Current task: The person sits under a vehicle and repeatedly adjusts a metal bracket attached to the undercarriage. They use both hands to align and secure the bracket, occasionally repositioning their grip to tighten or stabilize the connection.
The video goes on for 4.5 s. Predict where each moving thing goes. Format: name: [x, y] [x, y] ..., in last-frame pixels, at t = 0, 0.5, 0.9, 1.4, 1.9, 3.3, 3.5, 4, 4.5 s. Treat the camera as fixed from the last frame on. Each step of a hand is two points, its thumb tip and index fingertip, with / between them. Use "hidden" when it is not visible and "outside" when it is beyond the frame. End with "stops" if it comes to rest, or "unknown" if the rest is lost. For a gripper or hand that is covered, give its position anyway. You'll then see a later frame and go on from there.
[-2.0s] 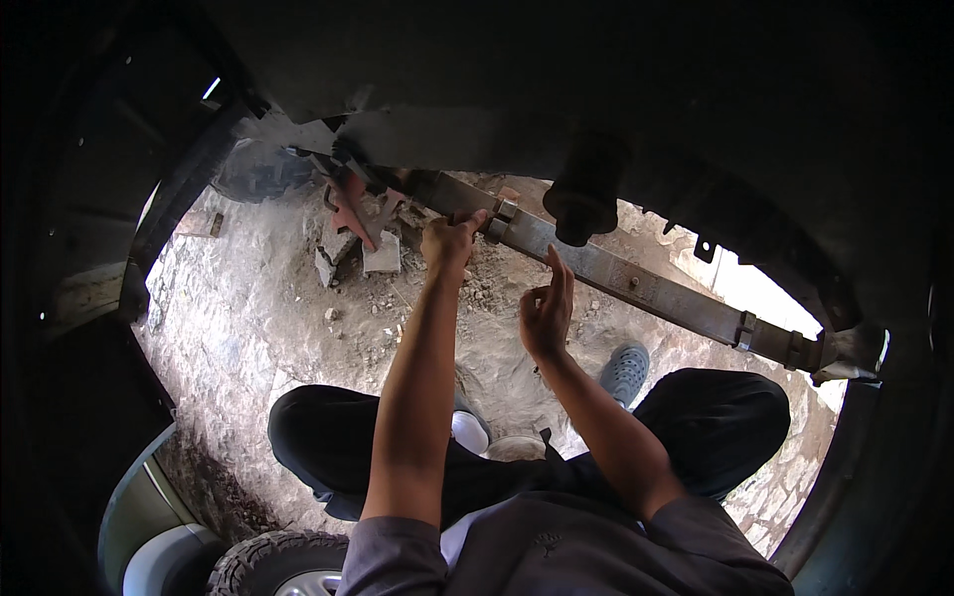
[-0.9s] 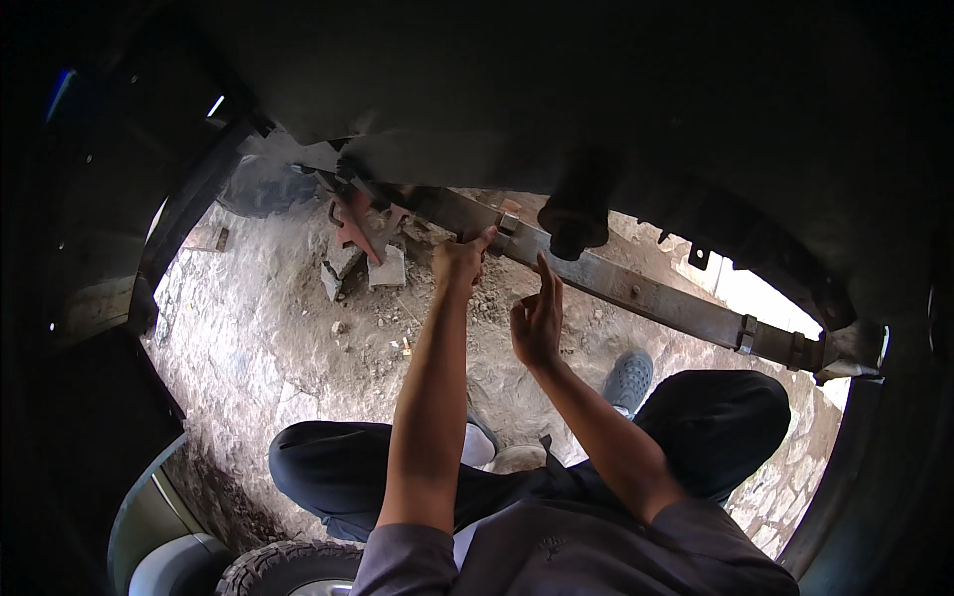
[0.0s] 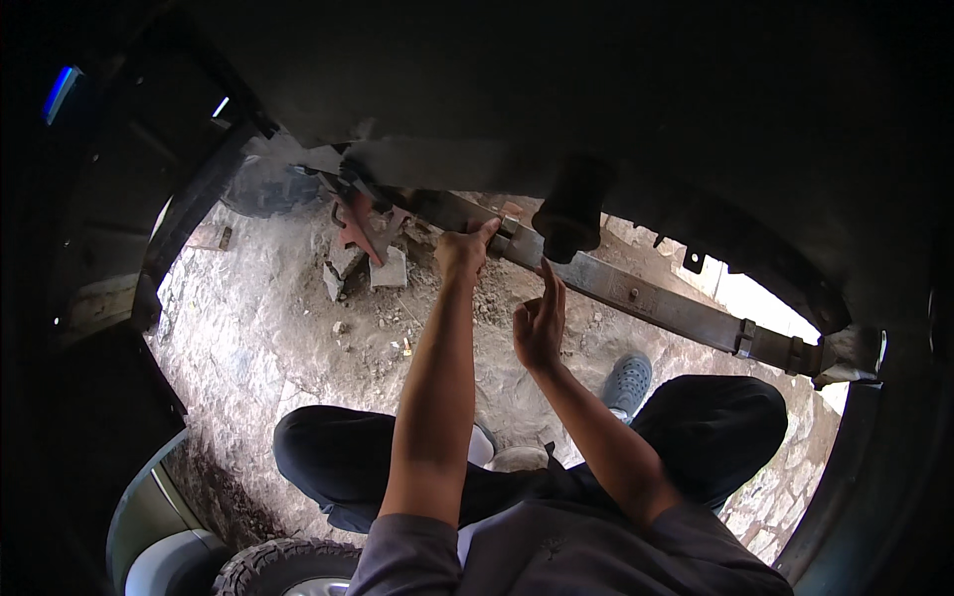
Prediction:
left hand: [493, 224]/[472, 245] [496, 231]/[463, 241] [497, 231]/[470, 241] [495, 230]/[481, 250] [491, 235]/[474, 239] [464, 235]/[452, 238] [456, 233]/[455, 241] [447, 228]/[444, 241] [431, 238]/[428, 194]
right hand: [524, 310]/[547, 264] [528, 309]/[548, 261] [513, 317]/[510, 272] [506, 338]/[483, 307] [503, 321]/[485, 300] [458, 269]/[486, 225] [460, 271]/[491, 223] [467, 286]/[490, 220] [461, 288]/[487, 230]

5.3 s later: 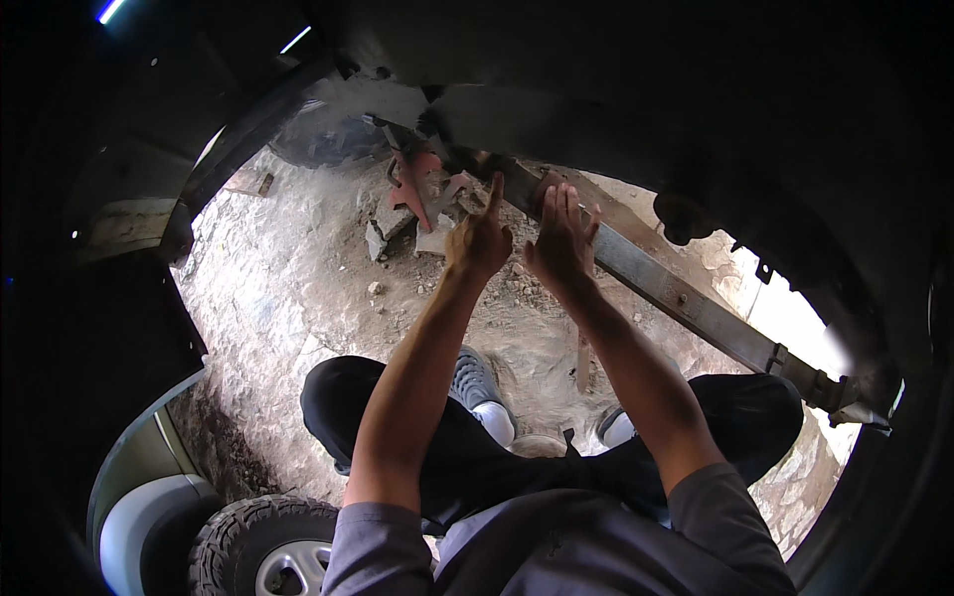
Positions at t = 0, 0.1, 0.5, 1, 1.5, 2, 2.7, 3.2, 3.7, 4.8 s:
reddish-brown abrasive pad: [546, 191] [544, 196] [547, 199] [543, 202] [552, 188] [533, 216] [540, 202] [543, 202] [546, 193] [534, 215]
left hand: [503, 234]/[493, 170] [504, 233]/[492, 171] [505, 234]/[492, 173] [511, 239]/[494, 177] [514, 241]/[497, 178] [515, 239]/[497, 182] [526, 234]/[518, 230] [510, 227]/[504, 231] [516, 222]/[509, 226] [513, 240]/[510, 242]
right hand: [529, 248]/[555, 192] [526, 255]/[553, 198] [530, 255]/[555, 199] [533, 256]/[551, 200] [534, 246]/[556, 191] [528, 267]/[546, 209] [528, 259]/[548, 204] [535, 262]/[553, 204] [535, 262]/[553, 202] [516, 270]/[545, 212]

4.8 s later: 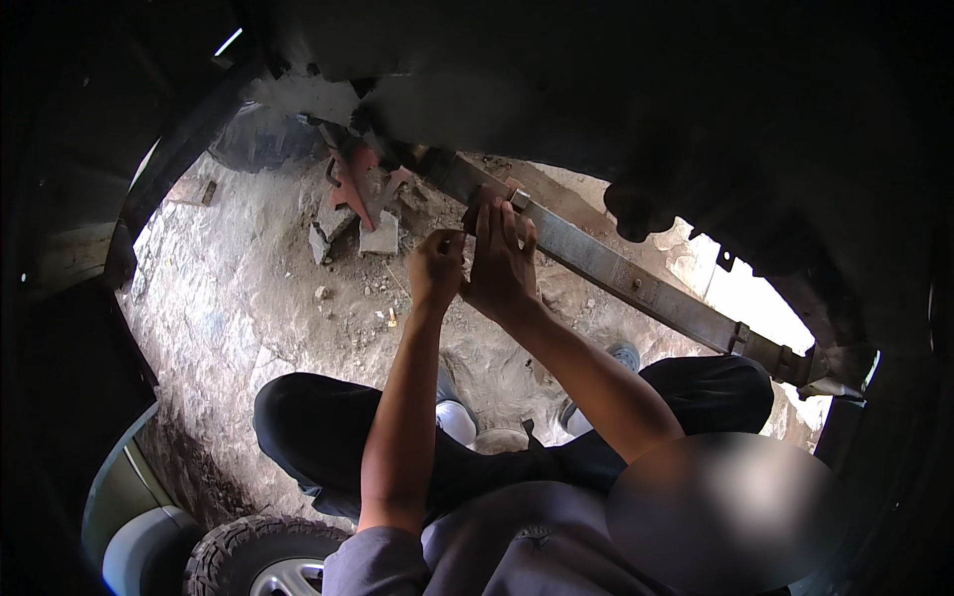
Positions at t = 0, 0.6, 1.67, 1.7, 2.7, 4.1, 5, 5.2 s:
reddish-brown abrasive pad: [480, 204] [485, 202] [489, 186] [493, 178] [495, 179] [465, 232] [469, 214] [471, 213]
left hand: [459, 232]/[456, 233] [462, 229]/[458, 230] [462, 234]/[458, 235] [464, 234]/[460, 234] [443, 231]/[449, 228] [432, 218]/[446, 229] [487, 206]/[471, 214] [493, 204]/[459, 207]
right hand: [463, 262]/[492, 201] [463, 260]/[498, 198] [468, 244]/[499, 189] [471, 242]/[500, 188] [479, 242]/[503, 185] [485, 254]/[479, 231] [515, 273]/[508, 245] [513, 276]/[506, 252]

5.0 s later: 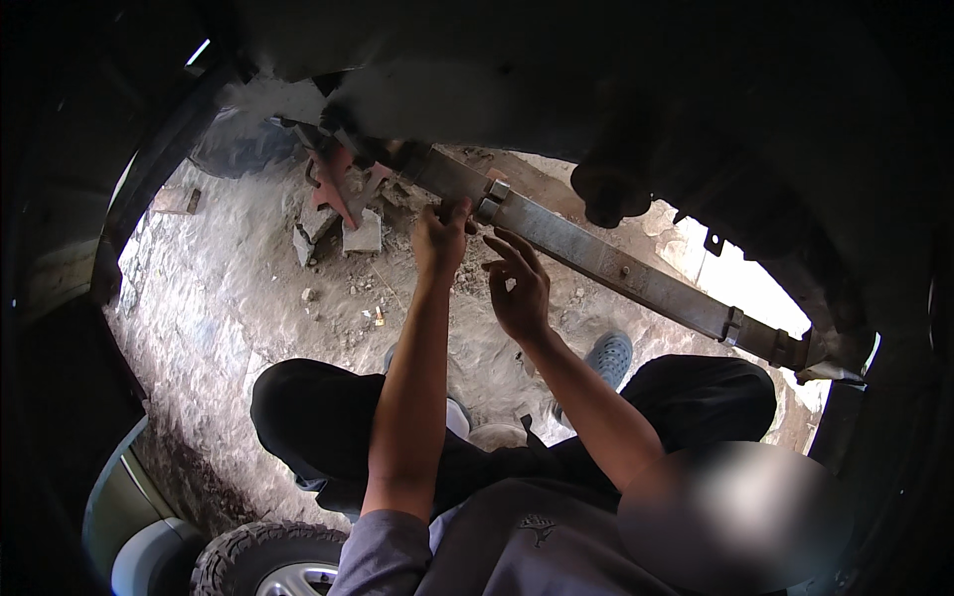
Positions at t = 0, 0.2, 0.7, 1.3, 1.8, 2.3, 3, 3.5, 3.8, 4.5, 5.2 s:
reddish-brown abrasive pad: [449, 210] [450, 209] [460, 202] [454, 208] [458, 208] [454, 198] [458, 198] [455, 210] [457, 209] [452, 267] [463, 267]
left hand: [466, 200]/[451, 209] [471, 198]/[439, 203] [477, 197]/[435, 202] [472, 202]/[436, 205] [472, 200]/[436, 205] [470, 193]/[432, 198] [471, 193]/[439, 197] [474, 201]/[439, 201] [473, 201]/[441, 202] [452, 239]/[435, 246] [453, 241]/[451, 239]
right hand: [497, 267]/[488, 239] [496, 270]/[486, 246] [497, 278]/[483, 257] [500, 282]/[485, 263] [501, 285]/[485, 264] [496, 287]/[481, 267] [497, 290]/[481, 271] [498, 290]/[483, 273] [493, 293]/[477, 277] [477, 293]/[465, 276] [471, 257]/[474, 245]

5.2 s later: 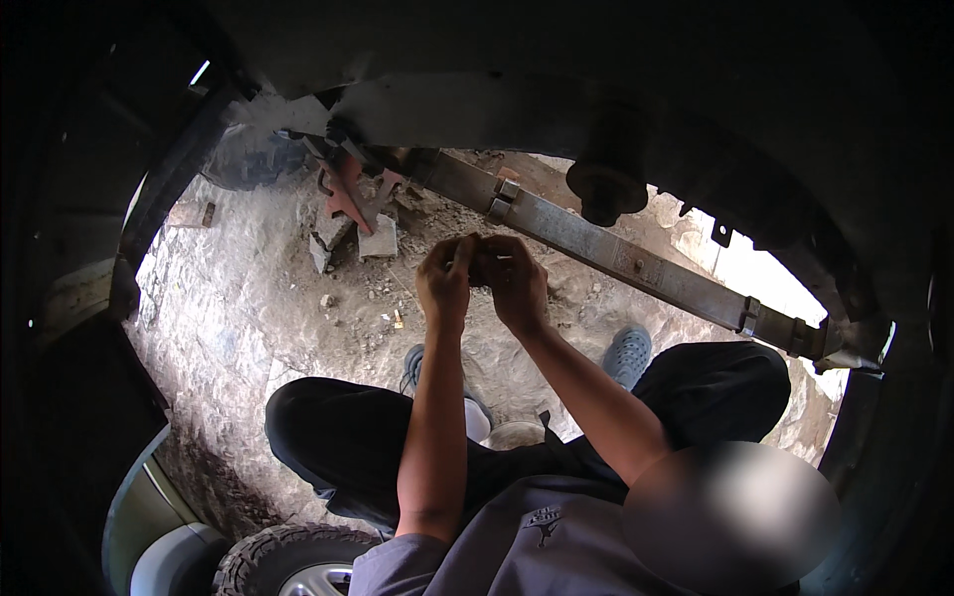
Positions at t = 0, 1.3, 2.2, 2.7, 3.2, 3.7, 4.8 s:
reddish-brown abrasive pad: [477, 267] [520, 223] stops
left hand: [466, 241]/[464, 239] [490, 263]/[496, 261] [489, 271]/[494, 270] [492, 269]/[495, 269] [488, 268]/[491, 268] [503, 247]/[494, 210] [503, 241]/[497, 207]
right hand: [484, 257]/[487, 245] [527, 227]/[519, 210] [536, 228]/[523, 206] [535, 228]/[522, 206] [533, 220]/[525, 200] stops

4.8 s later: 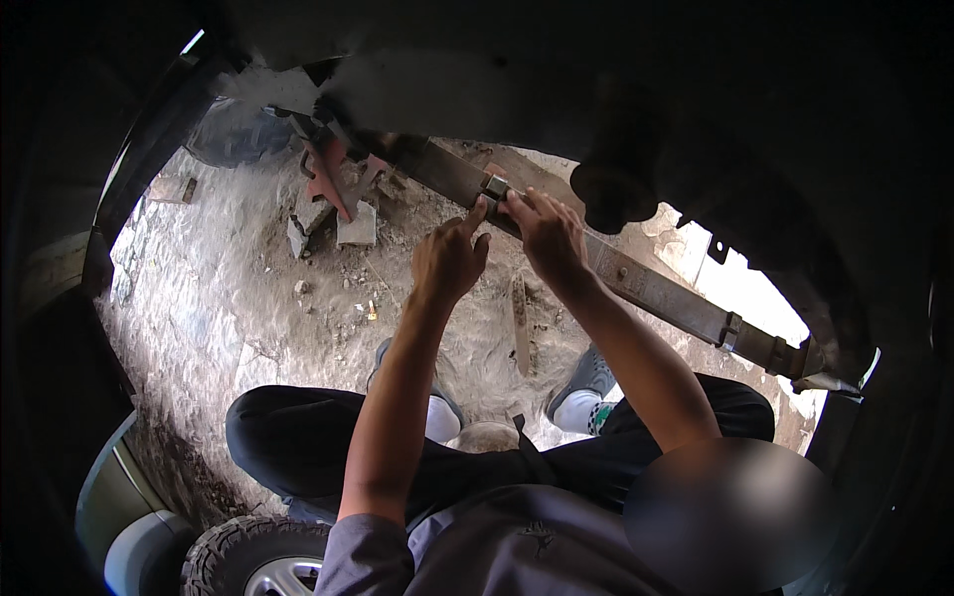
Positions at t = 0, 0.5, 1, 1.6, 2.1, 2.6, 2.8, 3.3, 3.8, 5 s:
left hand: [484, 237]/[480, 202] [476, 229]/[469, 229] [475, 230]/[476, 214] [477, 229]/[476, 210] [477, 232]/[477, 214] [478, 232]/[480, 208] [476, 226]/[481, 204] [479, 226]/[481, 204] [476, 216]/[478, 201] [479, 226]/[478, 202]
right hand: [516, 212]/[516, 194] [509, 216]/[506, 195] [508, 210]/[511, 192] [516, 214]/[512, 195] [514, 218]/[512, 196] [516, 219]/[516, 200] [517, 218]/[514, 199] [513, 221]/[506, 199] [513, 226]/[503, 201] [506, 228]/[498, 206]

